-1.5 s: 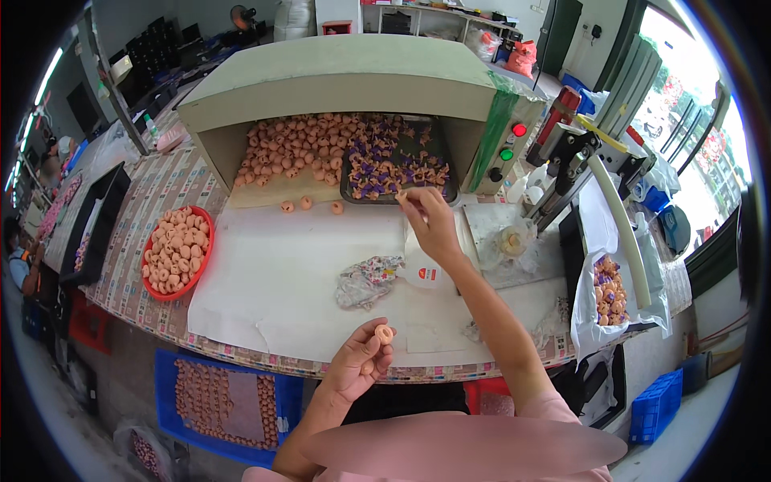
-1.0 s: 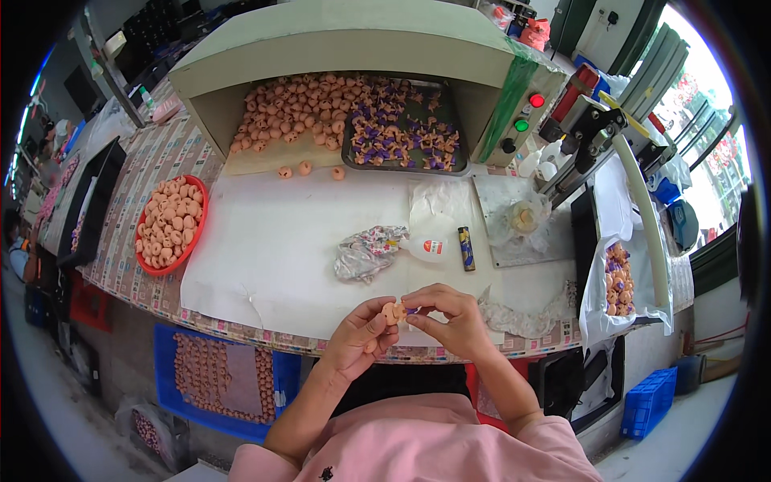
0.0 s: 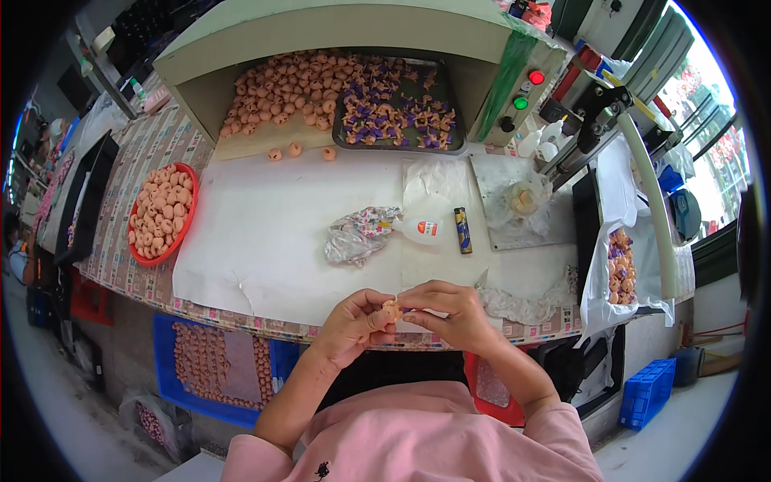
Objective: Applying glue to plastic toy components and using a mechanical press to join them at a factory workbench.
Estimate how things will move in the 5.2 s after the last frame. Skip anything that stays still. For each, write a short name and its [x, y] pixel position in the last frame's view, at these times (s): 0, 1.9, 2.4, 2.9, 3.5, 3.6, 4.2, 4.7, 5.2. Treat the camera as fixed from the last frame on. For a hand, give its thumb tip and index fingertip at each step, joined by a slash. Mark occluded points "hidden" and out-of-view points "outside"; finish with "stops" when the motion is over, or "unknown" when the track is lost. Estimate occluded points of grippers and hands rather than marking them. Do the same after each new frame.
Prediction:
white glue bottle with yellow nozzle: [423, 228] [423, 228] [423, 228] [423, 228] [418, 241] [421, 248] [449, 308] [442, 310] [454, 313]
long cream press lever: [653, 199] [653, 199] [653, 199] [670, 206] [653, 201] stops
peach plastic doll head: [389, 311] [545, 203] [554, 206] hidden hidden hidden hidden hidden hidden
purple and peach doll body: [404, 311] [545, 193] [559, 201] hidden hidden hidden hidden hidden hidden
peach plastic doll head: hidden hidden hidden [489, 305] [380, 309] [371, 303] [382, 298] [387, 297] [392, 298]
left hand: [386, 313]/[391, 300] [549, 205]/[542, 195] [546, 214]/[546, 185] [493, 304]/[500, 285] [367, 308]/[380, 289] [358, 307]/[368, 283] [365, 293]/[387, 283] [369, 290]/[392, 285] [378, 299]/[391, 283]
right hand: [419, 312]/[412, 297] [599, 268]/[600, 258] [650, 120]/[674, 106] [713, 240]/[712, 201] [437, 256]/[441, 230] [434, 264]/[438, 238] [438, 321]/[456, 298] [434, 322]/[451, 299] [447, 321]/[465, 302]

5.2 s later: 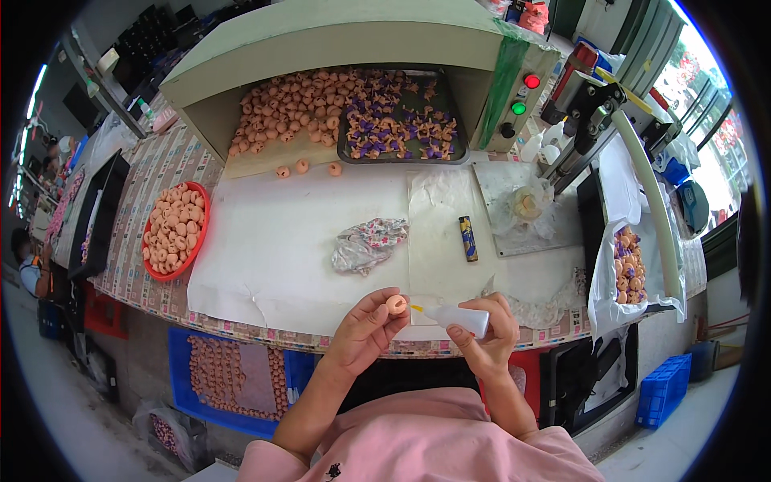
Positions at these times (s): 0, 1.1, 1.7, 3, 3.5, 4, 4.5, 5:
white glue bottle with yellow nozzle: [459, 318] [460, 317] [426, 248] stops
long cream press lever: [652, 198] [652, 198] [652, 198] [652, 198] [652, 198] [652, 198] [650, 85] [581, 46]
peach plastic doll head: [396, 305] [394, 303] [389, 302] [403, 316] [418, 321] [427, 326] [437, 319] [419, 315]
purple and peach doll body: hidden hidden hidden [417, 315] [432, 321] [441, 324] [442, 308] [420, 302]
left hand: [382, 306]/[396, 290] [382, 309]/[393, 287] [371, 303]/[387, 286] [389, 315]/[408, 302] [412, 324]/[424, 314] [422, 328]/[430, 318] [431, 324]/[438, 309] [412, 321]/[419, 303]
right hand: [448, 325]/[465, 307] [447, 322]/[464, 306] [424, 242]/[429, 222] [420, 320]/[419, 302] [440, 328]/[439, 318] [444, 332]/[443, 319] [662, 89]/[661, 72] [552, 210]/[561, 198]

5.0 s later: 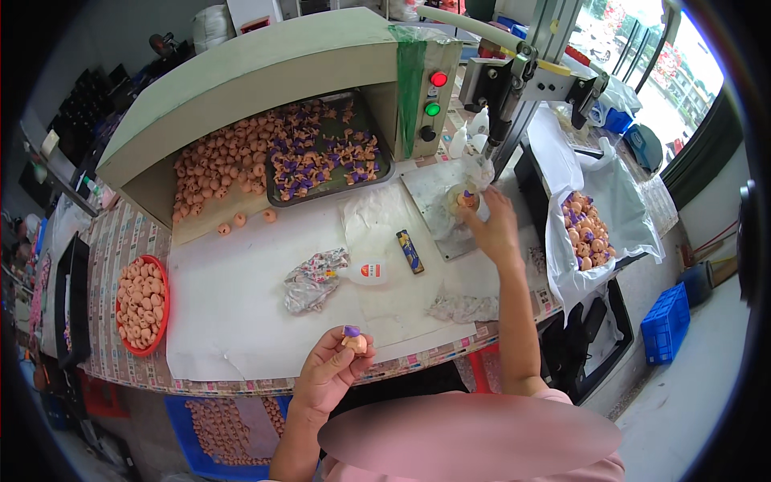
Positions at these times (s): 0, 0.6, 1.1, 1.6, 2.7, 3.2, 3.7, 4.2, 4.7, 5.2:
white glue bottle with yellow nozzle: [366, 272] [366, 272] [366, 272] [366, 272] [366, 272] [366, 272] [364, 287] [413, 323] [410, 331] [405, 330]
long cream press lever: [467, 25] [467, 25] [467, 25] [473, 21] [582, 158] stops
peach plastic doll head: [469, 201] [593, 217] hidden hidden hidden hidden hidden hidden hidden hidden
purple and peach doll body: [467, 194] [589, 208] hidden hidden hidden hidden hidden hidden hidden hidden
peach plastic doll head: [354, 343] [406, 261] [473, 200] [474, 200] hidden hidden hidden hidden hidden hidden
purple and peach doll body: [352, 331] [402, 248] [478, 193] [473, 192] hidden hidden hidden hidden hidden hidden
peach plastic doll head: [270, 216] [270, 216] [270, 216] [270, 216] [270, 216] [267, 214] [287, 295] [347, 328] [354, 324] [354, 323]
peach plastic doll head: [240, 219] [240, 219] [240, 219] [240, 219] [240, 219] [258, 270] [285, 331] [334, 357] [344, 358] [344, 357]
left hand: [348, 351]/[353, 332] [406, 266]/[406, 253] [472, 200]/[467, 184] [471, 206]/[467, 189] [249, 223]/[212, 200] [270, 221]/[259, 219] [274, 306]/[275, 281] [321, 329]/[330, 313] stops
right hand: [473, 203]/[480, 188] [586, 221]/[599, 204] [544, 181]/[543, 168] [517, 25]/[528, 3] [471, 286]/[467, 272] [408, 301]/[402, 290] [362, 293]/[358, 264] [382, 342]/[396, 314] [381, 348]/[397, 322] [378, 348]/[391, 320]

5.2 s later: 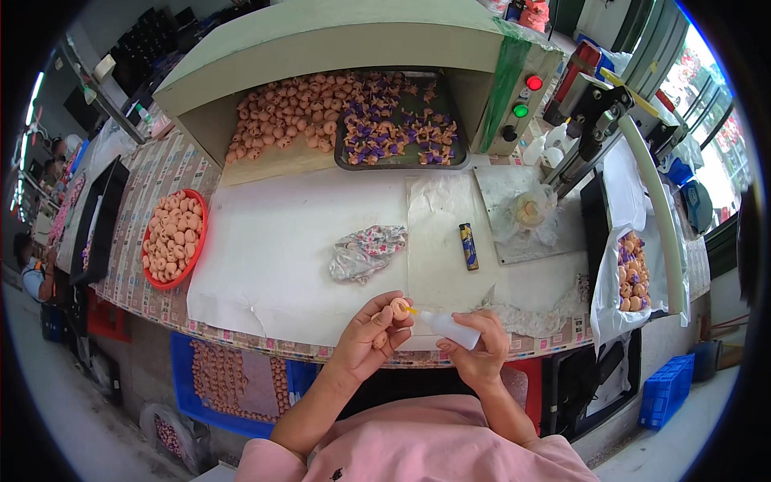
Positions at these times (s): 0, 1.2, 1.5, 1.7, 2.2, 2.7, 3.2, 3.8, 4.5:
white glue bottle with yellow nozzle: [453, 329] [458, 339] [458, 340] [461, 340] [468, 338] [423, 282] [421, 265] stops
peach plastic doll head: [400, 308] [405, 309] [407, 310] [408, 310] [409, 310] [398, 315] [382, 338] [364, 328] [401, 338]
purple and peach doll body: hidden hidden hidden hidden hidden hidden [420, 146] [394, 228] [413, 337]
peach plastic doll head: [379, 340] [383, 320] [386, 319] [387, 320] [387, 320] [379, 349] [364, 367] [345, 361] [377, 341]
left hand: [386, 309]/[398, 294] [398, 319]/[398, 298] [401, 320]/[400, 298] [402, 321]/[401, 299] [404, 322]/[402, 299] [382, 316]/[397, 305] [362, 334]/[388, 323] [347, 335]/[363, 314] [391, 341]/[400, 328]
right hand: [436, 344]/[458, 319] [443, 350]/[465, 327] [446, 350]/[467, 328] [450, 350]/[470, 330] [459, 346]/[478, 326] [426, 292]/[438, 271] [425, 167]/[419, 154] [392, 234]/[390, 221] [421, 340]/[415, 324]

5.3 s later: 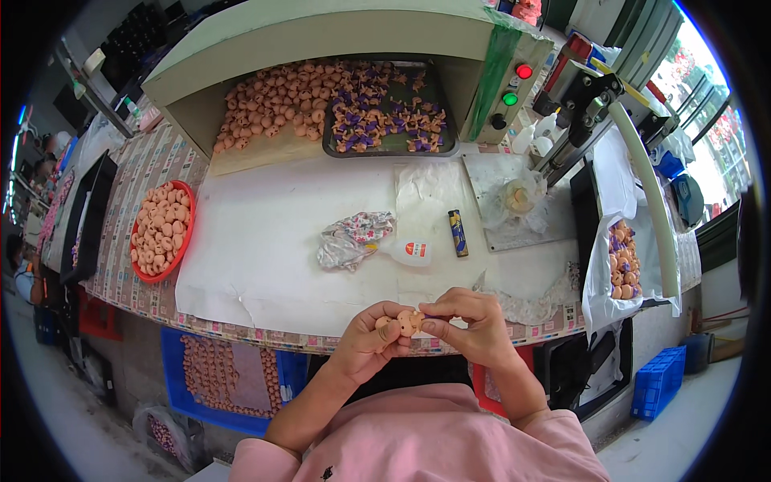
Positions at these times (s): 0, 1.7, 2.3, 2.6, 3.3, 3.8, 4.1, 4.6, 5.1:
long cream press lever: [652, 193] [652, 193] [652, 193] [652, 193] [652, 193] [698, 120] [651, 190] stops
peach plastic doll head: hidden hidden hidden hidden hidden [564, 206] [564, 206] [615, 234] hidden
purple and peach doll body: hidden hidden hidden hidden hidden hidden [559, 196] [616, 224] hidden
peach plastic doll head: [407, 322] [406, 315] [414, 327] [416, 329] [445, 326] [448, 316] [415, 321] [458, 250] [544, 197]
purple and peach doll body: [420, 318] [434, 319] [433, 324] [431, 328] [462, 326] [452, 299] [412, 306] [453, 233] [542, 185]
peach plastic doll head: [383, 324] [386, 318] [390, 325] [392, 327] [421, 322] [426, 316] [393, 324] [429, 255] hidden
peach plastic doll head: hidden hidden hidden hidden hidden [420, 343] [389, 349] hidden hidden
left hand: [391, 323]/[408, 314] [398, 318]/[408, 311] [404, 327]/[412, 313] [410, 331]/[416, 317] [442, 325]/[441, 315] [437, 317]/[444, 308] [408, 325]/[417, 310] [455, 250]/[461, 240] [545, 196]/[537, 184]
right hand: [426, 330]/[423, 310] [439, 328]/[439, 312] [434, 332]/[435, 312] [434, 335]/[435, 317] [459, 330]/[462, 315] [680, 142]/[691, 124] [642, 129]/[647, 119] [593, 232]/[607, 216] [616, 252]/[625, 235]

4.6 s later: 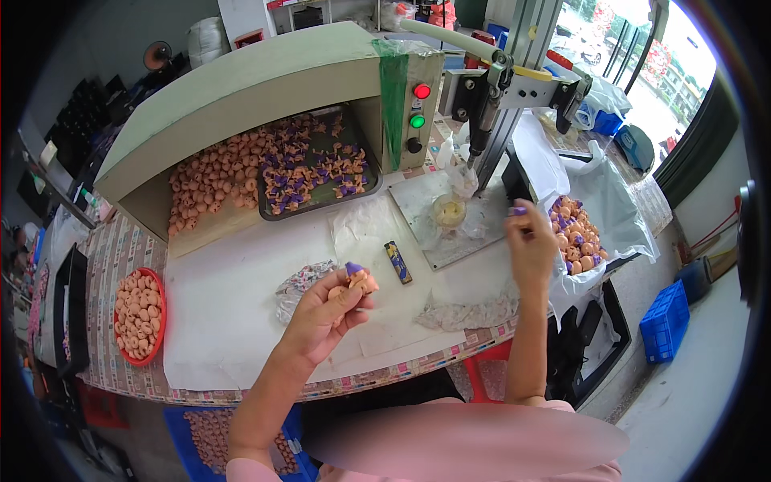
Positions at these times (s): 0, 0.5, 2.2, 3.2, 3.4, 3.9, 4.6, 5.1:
white glue bottle with yellow nozzle: hidden hidden [352, 297] [392, 341] [388, 340] [400, 342] [403, 342] [347, 299]
peach plastic doll head: [363, 283] [454, 205] hidden hidden hidden hidden hidden hidden
purple and peach doll body: [354, 270] [449, 194] hidden hidden hidden hidden hidden hidden
peach plastic doll head: [337, 294] hidden [297, 349] [307, 341] [308, 341] [310, 339] [313, 337] [305, 340]
left hand: [357, 285]/[365, 273] [454, 204]/[444, 194] [284, 347]/[300, 329] [299, 346]/[304, 329] [299, 346]/[306, 329] [306, 348]/[305, 330] [312, 349]/[306, 331] [292, 347]/[299, 328]
right hand: [510, 222]/[521, 202] [529, 238]/[533, 218] [342, 310]/[338, 287] [340, 363]/[358, 336] [337, 362]/[355, 335] [350, 360]/[368, 337] [356, 355]/[371, 334] [323, 310]/[326, 290]

